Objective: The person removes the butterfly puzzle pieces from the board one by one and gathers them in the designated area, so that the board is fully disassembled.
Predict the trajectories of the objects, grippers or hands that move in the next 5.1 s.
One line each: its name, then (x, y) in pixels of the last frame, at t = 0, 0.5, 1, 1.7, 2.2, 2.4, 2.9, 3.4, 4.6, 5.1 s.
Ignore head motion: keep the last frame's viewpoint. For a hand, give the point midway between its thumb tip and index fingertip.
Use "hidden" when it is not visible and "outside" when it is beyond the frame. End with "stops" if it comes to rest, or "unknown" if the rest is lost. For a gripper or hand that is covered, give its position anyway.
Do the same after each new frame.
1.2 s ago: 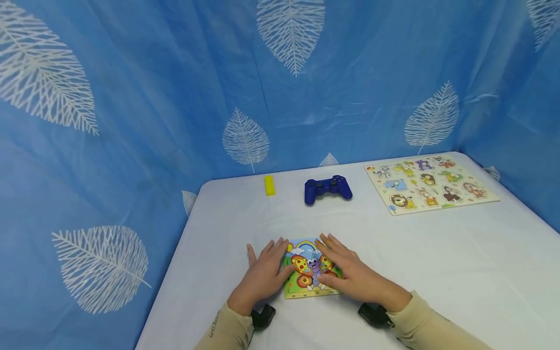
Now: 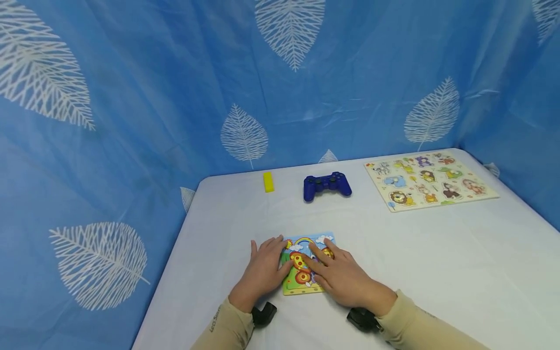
sun puzzle piece: (292, 247) (292, 247) (292, 247) (292, 248) (292, 248) (292, 249) (293, 248) (293, 247) (248, 245) (226, 254)
left hand: (292, 253) (292, 253) (293, 252) (293, 252) (292, 251) (292, 251) (294, 250) (293, 246) (248, 245) (224, 256)

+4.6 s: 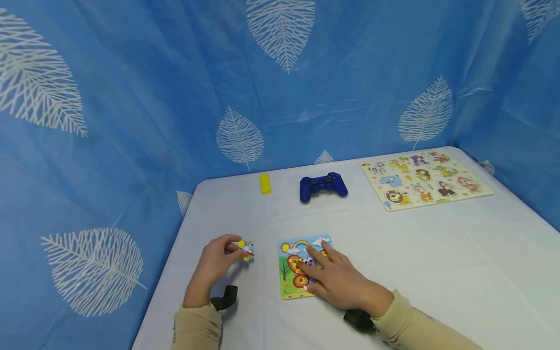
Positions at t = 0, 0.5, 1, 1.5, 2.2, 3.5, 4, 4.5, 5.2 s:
sun puzzle piece: (245, 248) (223, 257) stops
left hand: (244, 247) (221, 259) (222, 257) (222, 256) (222, 254) (297, 252) stops

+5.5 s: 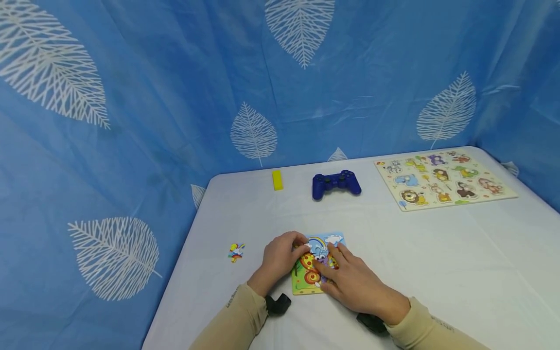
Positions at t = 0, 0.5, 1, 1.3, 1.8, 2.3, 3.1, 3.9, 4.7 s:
rainbow puzzle piece: (317, 244) (316, 243) (307, 236) (292, 233) (260, 240) (260, 248) (261, 248) (264, 248) (258, 248)
left hand: (310, 246) (311, 244) (301, 235) (284, 231) (253, 238) (252, 248) (255, 251) (257, 249) (299, 240)

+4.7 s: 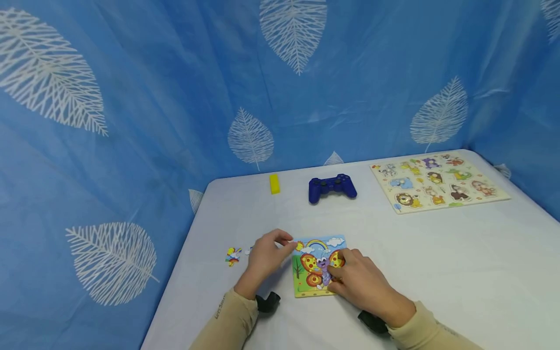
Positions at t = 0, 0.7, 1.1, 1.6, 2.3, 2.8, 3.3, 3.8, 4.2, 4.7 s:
cloud puzzle piece: (336, 244) (333, 244) (334, 242) (333, 242) (297, 235) (281, 248) stops
left hand: (295, 243) (331, 254) (332, 254) (332, 248) (296, 241) (279, 252) (277, 253) (277, 250) (303, 263) (303, 266)

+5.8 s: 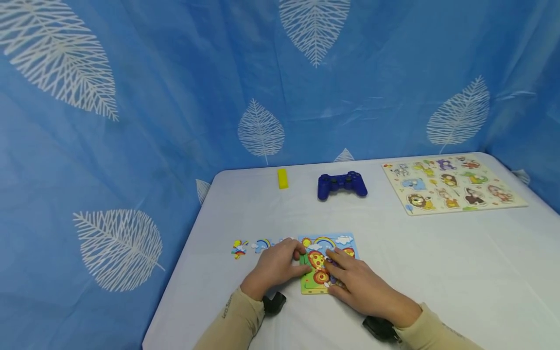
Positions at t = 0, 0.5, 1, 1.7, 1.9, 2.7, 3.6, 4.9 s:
tree and yellow wing puzzle piece: (313, 260) (314, 259) (314, 260) (315, 258) (315, 258) (268, 257) (236, 271) (236, 270)
left hand: (310, 264) (311, 264) (310, 264) (314, 258) (313, 258) (266, 258) (232, 274) (306, 261)

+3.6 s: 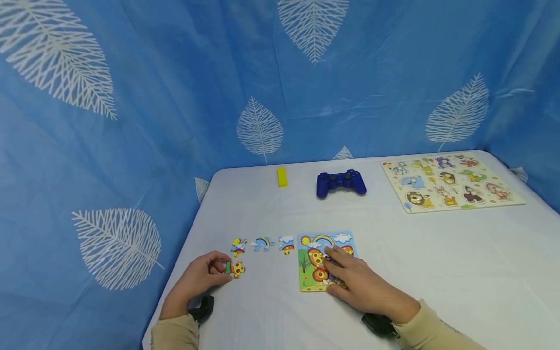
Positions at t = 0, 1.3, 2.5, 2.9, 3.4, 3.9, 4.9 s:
purple butterfly body puzzle piece: hidden (329, 263) (330, 261) (331, 260) (331, 259) (328, 257) (261, 267)
left hand: (231, 271) (305, 259) (324, 254) (325, 251) (326, 252) (323, 247) (259, 261)

